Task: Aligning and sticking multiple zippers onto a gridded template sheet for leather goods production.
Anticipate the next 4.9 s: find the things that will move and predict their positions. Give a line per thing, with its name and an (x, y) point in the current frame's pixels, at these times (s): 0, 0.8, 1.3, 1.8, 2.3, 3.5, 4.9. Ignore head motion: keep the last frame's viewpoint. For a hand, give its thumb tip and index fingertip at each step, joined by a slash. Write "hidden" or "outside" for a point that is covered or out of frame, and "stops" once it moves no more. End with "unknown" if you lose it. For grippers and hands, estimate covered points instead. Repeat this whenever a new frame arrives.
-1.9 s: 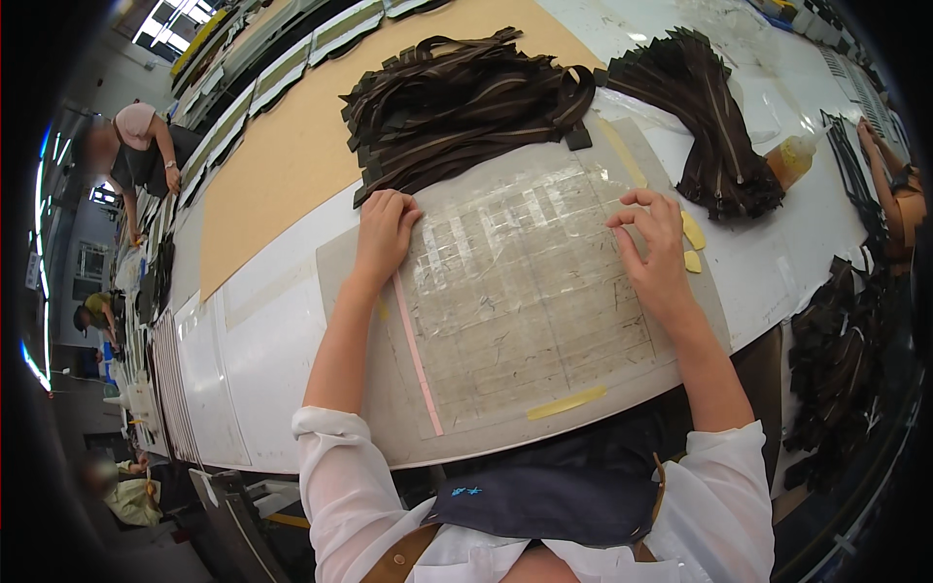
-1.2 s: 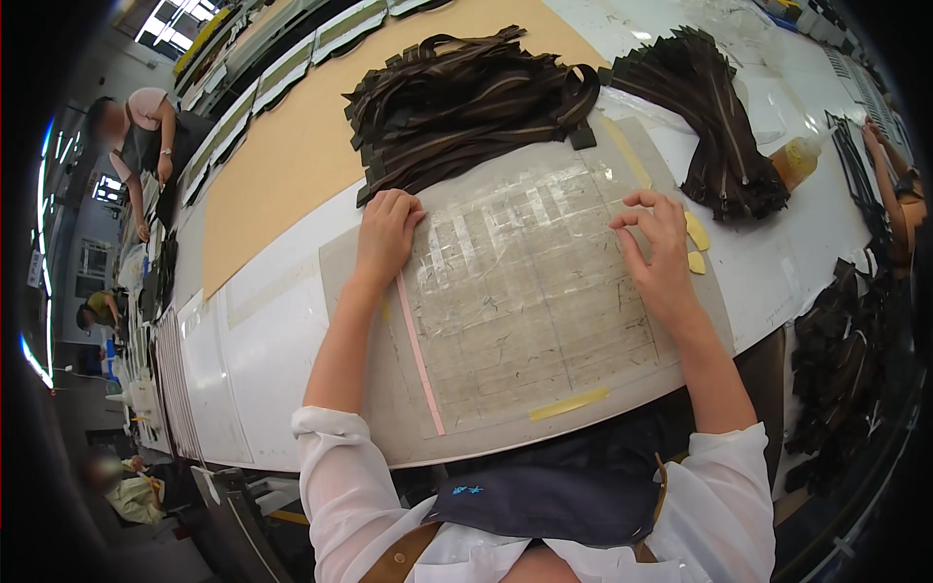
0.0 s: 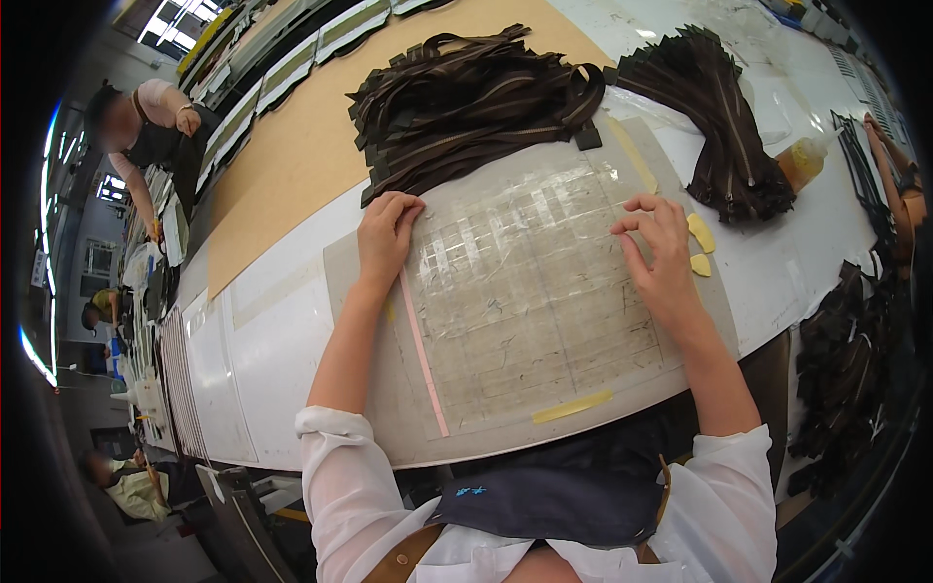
left hand: (414, 207)/(414, 204) (422, 205)/(416, 204) (421, 212)/(414, 206) (425, 213)/(418, 212) (430, 238)/(420, 231) (430, 230)/(422, 225) (431, 231)/(423, 227)

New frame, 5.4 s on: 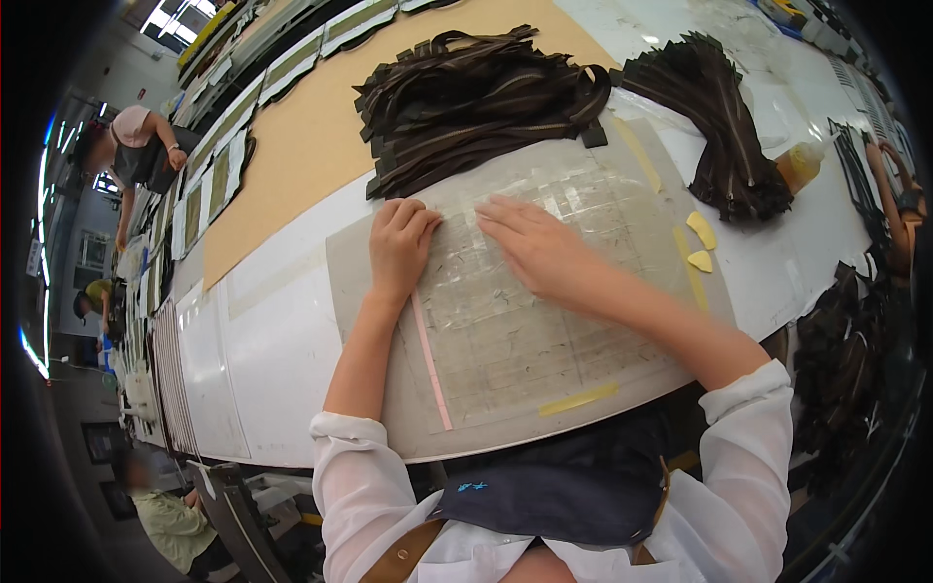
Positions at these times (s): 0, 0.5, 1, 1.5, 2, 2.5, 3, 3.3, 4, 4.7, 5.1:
clear adhesive tape strip: (455, 294) (456, 296) (455, 284) (476, 332) (494, 376) (501, 395) (516, 426) (503, 437) (528, 450) (476, 395) (525, 380)
left hand: (437, 220)/(431, 217) (443, 241)/(438, 240) (456, 295)/(450, 297) (485, 387)/(481, 386) (500, 449)/(497, 452) (509, 480)/(500, 483) (523, 506)/(513, 506) (498, 527)/(491, 529) (508, 470)/(520, 449) (416, 430)/(412, 429) (516, 414)/(517, 402)
right hand: (511, 248)/(490, 227) (486, 244)/(458, 220) (490, 246)/(459, 221) (488, 246)/(458, 225) (486, 241)/(462, 229) (486, 233)/(471, 213) (529, 400)/(494, 395) (523, 436)/(506, 427) (538, 496)/(533, 493) (548, 415)/(538, 405) (533, 405)/(523, 388)

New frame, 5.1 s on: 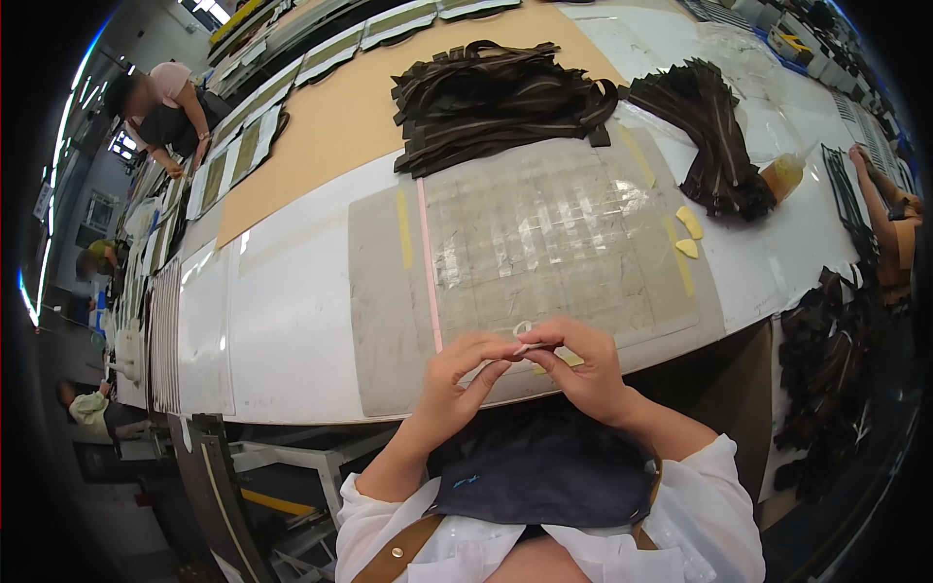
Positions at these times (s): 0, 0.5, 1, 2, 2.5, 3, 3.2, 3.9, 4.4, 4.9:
clear adhesive tape strip: (522, 338) (529, 329) hidden hidden (479, 325) hidden hidden hidden hidden hidden
left hand: (512, 365)/(514, 351) (527, 349)/(533, 301) (463, 313)/(485, 279) (518, 328)/(507, 265) (452, 290)/(515, 283) (552, 324)/(573, 312) (517, 195)/(520, 185) (511, 164)/(507, 162) (551, 216)/(557, 203) (552, 310)/(558, 308)
right hand: (528, 357)/(520, 336) (515, 350)/(530, 286) (508, 390)/(491, 307) (467, 406)/(517, 292) (484, 374)/(491, 302) (626, 249)/(605, 243) (641, 209)/(629, 205) (625, 226)/(627, 221) (625, 232)/(627, 184) (566, 314)/(565, 245)

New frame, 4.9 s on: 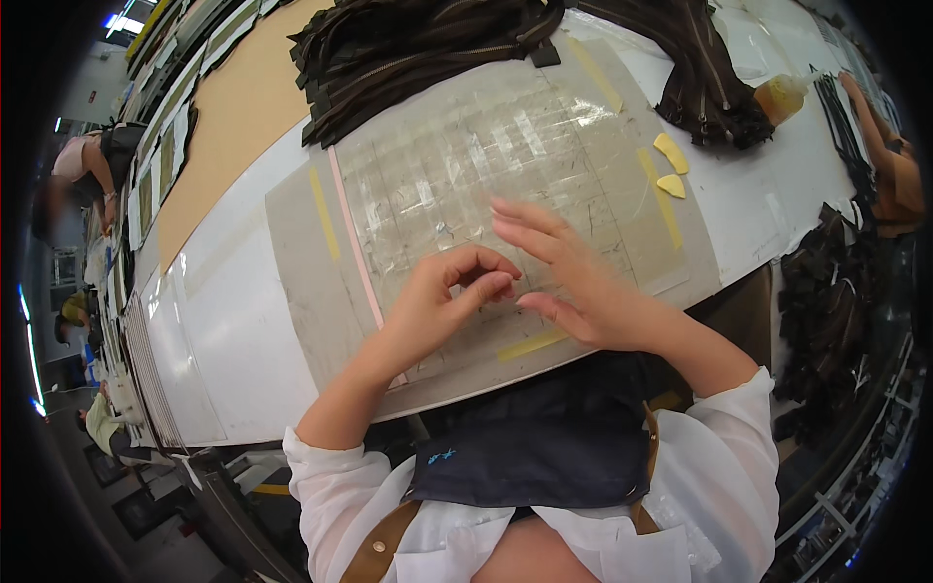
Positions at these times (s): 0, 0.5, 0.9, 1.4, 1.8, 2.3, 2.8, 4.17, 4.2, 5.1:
left hand: (509, 287)/(517, 280) (515, 364)/(549, 332) (517, 367)/(550, 328) (517, 367)/(550, 327) (518, 367)/(551, 327) stops
right hand: (526, 293)/(510, 216) (570, 314)/(568, 305) (575, 318)/(572, 312) (572, 319)/(566, 310) (563, 317)/(563, 307) (563, 318)/(563, 308) (561, 316)/(562, 310) (553, 312)/(560, 306) stops

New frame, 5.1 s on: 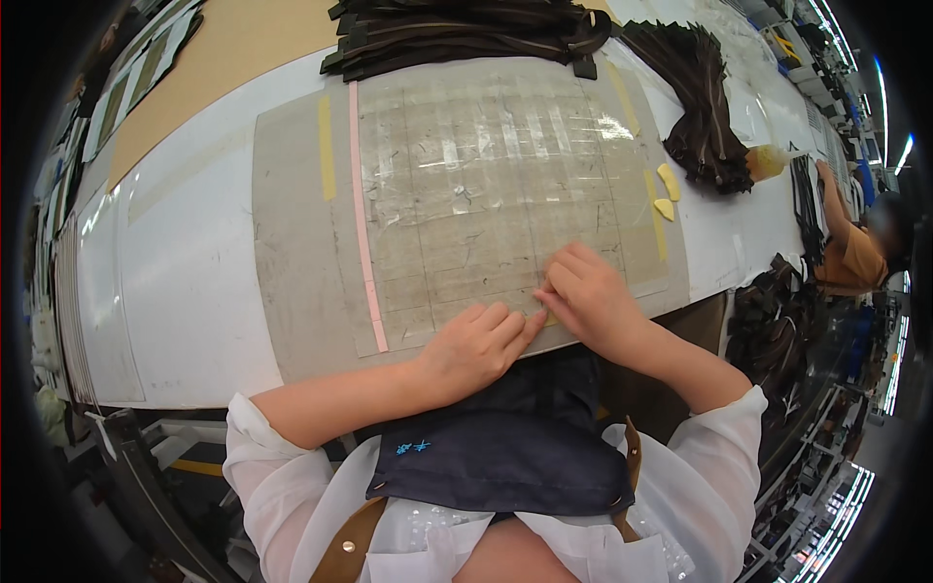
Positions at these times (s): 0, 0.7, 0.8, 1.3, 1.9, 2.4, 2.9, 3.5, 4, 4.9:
left hand: (504, 346)/(542, 309) (503, 346)/(541, 311) (501, 342)/(541, 305) (469, 306)/(504, 267) (486, 321)/(510, 292) (495, 331)/(518, 308) (501, 345)/(532, 321) stops
right hand: (543, 296)/(558, 291) (549, 296)/(558, 292) (553, 294)/(561, 287) (564, 296)/(567, 289) (558, 312)/(551, 297) (550, 305)/(553, 293) (548, 287)/(549, 278) (546, 301)/(550, 292) (545, 296)/(550, 290) (560, 305)/(552, 294)

